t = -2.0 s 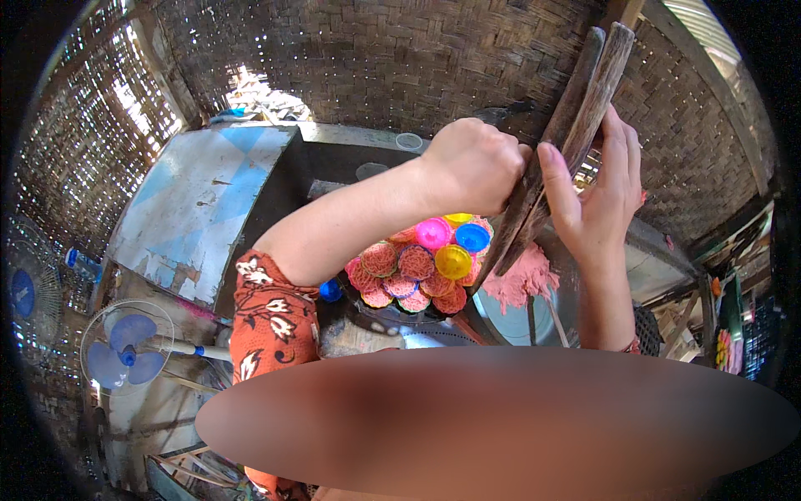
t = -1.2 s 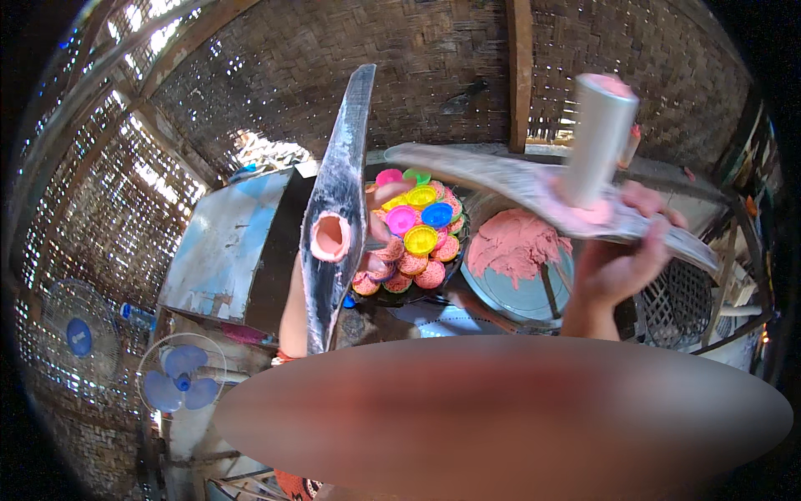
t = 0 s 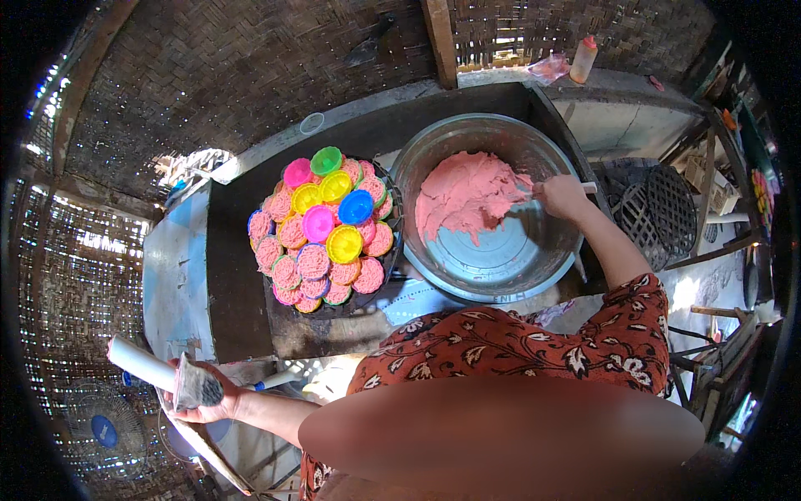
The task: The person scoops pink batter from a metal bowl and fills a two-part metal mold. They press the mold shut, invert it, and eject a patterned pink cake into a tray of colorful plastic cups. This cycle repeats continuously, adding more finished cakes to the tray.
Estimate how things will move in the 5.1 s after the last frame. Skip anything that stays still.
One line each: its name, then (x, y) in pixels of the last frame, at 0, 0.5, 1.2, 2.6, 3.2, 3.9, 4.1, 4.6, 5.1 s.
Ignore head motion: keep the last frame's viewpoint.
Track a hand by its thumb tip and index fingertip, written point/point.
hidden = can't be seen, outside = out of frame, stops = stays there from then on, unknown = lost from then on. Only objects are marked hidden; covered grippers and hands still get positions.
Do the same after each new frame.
dark wooden press handle with metal barrel: (188, 423) (184, 416) (200, 377) (408, 222) (417, 202) (415, 219) (426, 224) (426, 219) (479, 177)
wooden press handle with white plunger: (188, 382) (208, 377) (304, 335) (399, 258) (405, 244) (398, 271) (404, 275) (406, 255) (442, 250)
long flat spatula: (541, 189) (518, 232) (532, 227) (552, 343) (524, 351) (540, 364) (526, 357) (514, 369) (505, 236)
left hand: (173, 414)/(164, 391) (172, 411)/(164, 383) (245, 356)/(217, 328) (417, 232)/(406, 200) (422, 225)/(413, 194) (430, 244)/(418, 208) (432, 246)/(424, 213) (440, 240)/(429, 200) (476, 175)/(461, 148)
right hand: (546, 199)/(544, 197) (529, 235)/(526, 232) (549, 236)/(543, 228) (586, 265)/(597, 258) (541, 284)/(534, 271) (591, 293)/(616, 272) (557, 284)/(581, 267) (530, 289)/(509, 283) (531, 225)/(528, 210)

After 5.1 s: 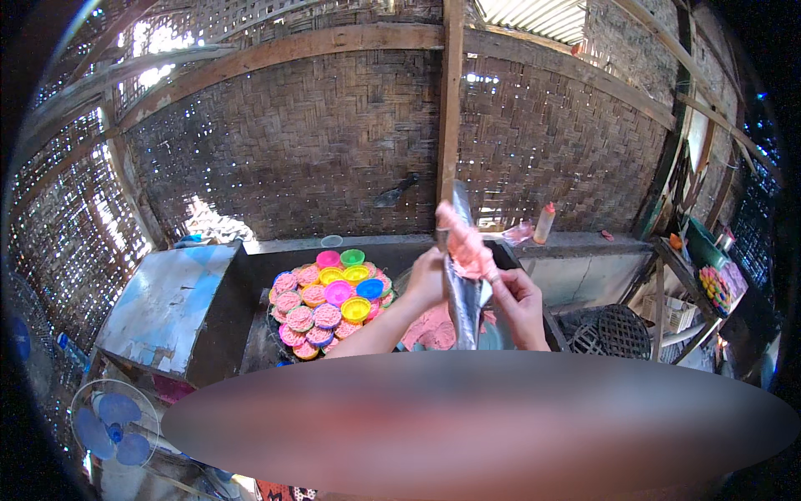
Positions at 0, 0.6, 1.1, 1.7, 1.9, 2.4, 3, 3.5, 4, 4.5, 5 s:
dark wooden press handle with metal barrel: (464, 269) (435, 246) (430, 254) (370, 239) (339, 236) (348, 304) (328, 320) (265, 354) (215, 381) (226, 360) (255, 329)
wooden press handle with white plunger: (432, 323) (456, 330) (448, 324) (412, 303) (406, 294) (447, 277) (337, 295) (262, 364) (176, 384) (188, 370) (270, 316)
long flat spatula: (482, 261) (484, 300) (483, 300) (500, 296) (456, 343) (456, 343) (456, 343) (456, 343) (456, 343) (456, 343) hidden
round tray of colorful cups and pink cakes: (330, 304) (330, 304) (330, 304) (330, 304) (330, 304) (330, 304) (330, 304) (330, 304) (337, 322) stops
left hand: (464, 265)/(456, 253) (432, 247)/(439, 247) (433, 256)/(439, 252) (403, 262)/(397, 246) (367, 260)/(372, 244) (366, 331)/(374, 283) (364, 345)/(358, 305) (264, 361)/(259, 341) (205, 362)/(220, 348) (223, 363)/(239, 339) (289, 330)/(281, 309)
right hand: (495, 285)/(493, 280) (500, 308)/(506, 295) (493, 312)/(500, 300) (511, 311)/(516, 305) (484, 316)/(480, 300) (469, 305)/(439, 260) (371, 365)/(351, 313) (357, 303)/(351, 260) (399, 289)/(401, 296) (404, 332)/(400, 340) (389, 323)/(363, 337)

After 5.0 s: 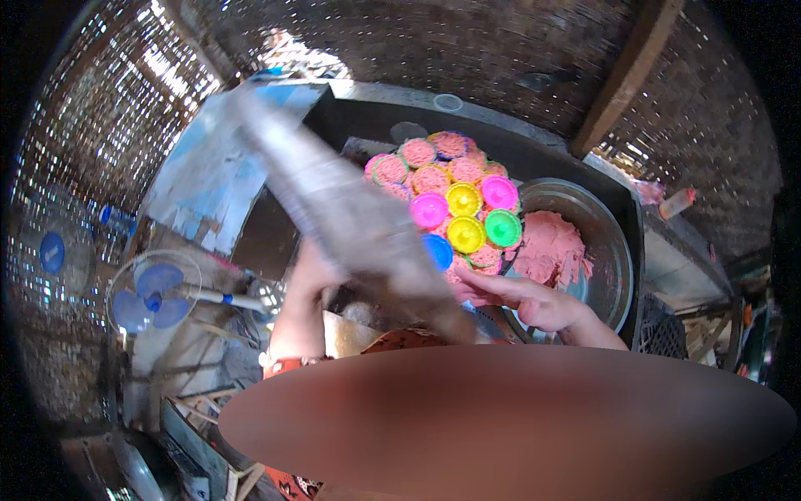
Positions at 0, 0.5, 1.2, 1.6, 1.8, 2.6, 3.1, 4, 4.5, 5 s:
dark wooden press handle with metal barrel: (324, 258) (404, 239) (412, 208) (395, 205) (410, 198) (407, 210) (416, 176) (439, 182) (453, 190) (456, 182)
wooden press handle with white plunger: (350, 219) (491, 184) (446, 169) (423, 174) (435, 167) (428, 188) (446, 149) (462, 162) (473, 170) (488, 171)
left hand: (373, 248)/(367, 207) (281, 162)/outside (312, 97)/(348, 91) (293, 100)/(324, 103) (305, 94)/(336, 99) (306, 107)/(332, 122) (287, 65)/(335, 36) (335, 84)/(366, 85) (353, 80)/(387, 82) (445, 161)/(460, 181)
right hand: (514, 306)/(467, 285) (585, 297)/(484, 302) (529, 212)/(500, 252) (500, 214)/(488, 251) (504, 208)/(500, 246) (486, 233)/(490, 236) (530, 179)/(509, 231) (517, 186)/(521, 210) (535, 200)/(539, 235) (529, 219)/(519, 229)

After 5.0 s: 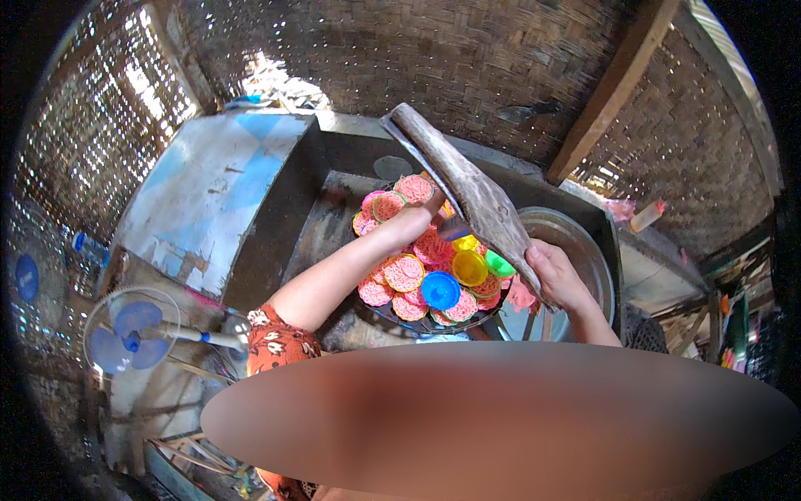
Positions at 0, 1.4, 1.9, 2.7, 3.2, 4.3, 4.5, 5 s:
dark wooden press handle with metal barrel: (456, 218) (518, 229) (524, 234) (519, 240) (523, 242) (624, 252) (576, 285) (490, 257)
wooden press handle with white plunger: (486, 207) (549, 230) (552, 236) (548, 243) (551, 248) (688, 244) (638, 353) (664, 298)
left hand: (440, 197)/(452, 215) (436, 242)/(422, 221) (426, 230)/(419, 223) (411, 231)/(418, 225) (408, 232)/(424, 223) (589, 233)/(588, 215) (536, 299)/(543, 282) (507, 293)/(532, 253)
right hand: (527, 249)/(515, 259) (572, 286)/(548, 281) (573, 294)/(551, 283) (565, 298)/(547, 293) (568, 304)/(550, 297) (665, 242)/(730, 211) (595, 348)/(630, 330) (701, 341)/(717, 335)

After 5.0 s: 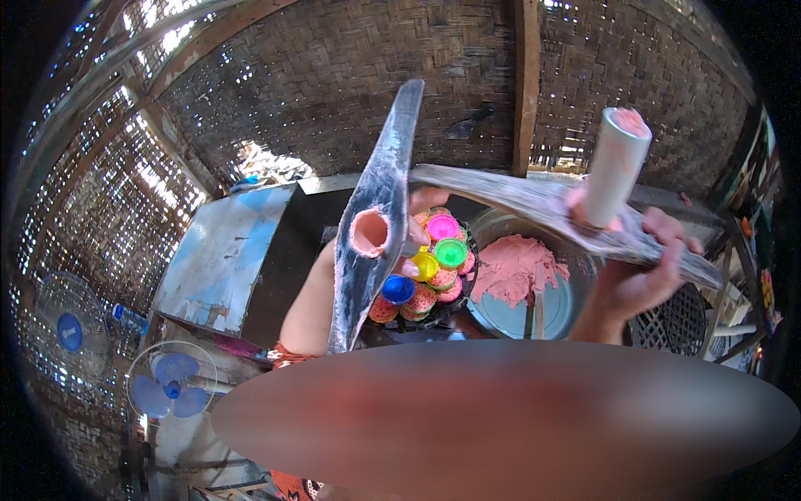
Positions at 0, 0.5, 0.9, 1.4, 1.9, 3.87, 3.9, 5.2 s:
dark wooden press handle with metal barrel: (369, 232) (216, 306) (199, 348) (196, 344) (212, 328) (523, 255) (525, 257) (555, 211)
wooden press handle with white plunger: (591, 219) (290, 240) (208, 272) (202, 280) (243, 272) (498, 287) (500, 287) (571, 261)
long flat spatula: (529, 313) (541, 318) (557, 285) (521, 289) (510, 303) (627, 266) (627, 270) (627, 214)
left hand: (394, 256)/(410, 222) (207, 297)/(209, 267) (184, 331)/(185, 309) (180, 329)/(182, 306) (196, 315)/(200, 284) (532, 265)/(529, 239) (533, 267)/(530, 240) (555, 230)/(547, 203)
right hand: (662, 244)/(686, 230) (532, 308)/(544, 287) (563, 297)/(559, 289) (532, 292)/(529, 283) (520, 304)/(519, 299) (651, 298)/(659, 281) (648, 296)/(658, 282) (643, 259)/(643, 241)

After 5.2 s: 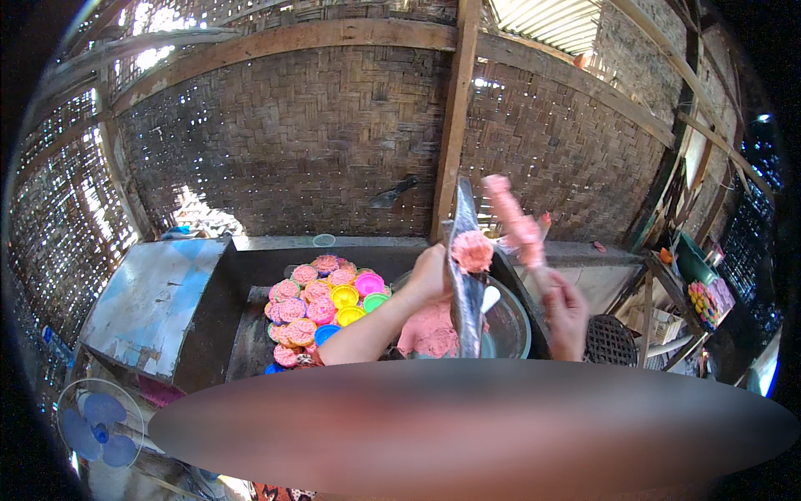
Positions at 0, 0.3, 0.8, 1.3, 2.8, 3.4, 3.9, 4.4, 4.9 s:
dark wooden press handle with metal barrel: (468, 263) (436, 253) (443, 262) (440, 268) (339, 293) (312, 277) (320, 278) (315, 283) (306, 282)
wooden press handle with white plunger: (486, 303) (457, 311) (462, 328) (455, 333) (356, 246) (384, 242) (339, 240) (327, 254) (318, 258)
long flat spatula: (532, 257) (510, 303) (499, 299) (495, 291) hidden (486, 362) stops
left hand: (469, 278)/(461, 257) (443, 254)/(445, 245) (444, 257)/(449, 253) (453, 275)/(452, 266) (353, 310)/(348, 281) (268, 269)/(294, 195) (251, 199)/(276, 186) (246, 226)/(261, 221) (239, 228)/(253, 223)
right hand: (550, 287)/(547, 274) (530, 321)/(531, 307) (518, 318)/(522, 301) (518, 309)/(521, 296) (364, 335)/(352, 268) (409, 313)/(369, 323) (401, 256)/(393, 298) (377, 263)/(387, 294) (369, 274)/(386, 304)

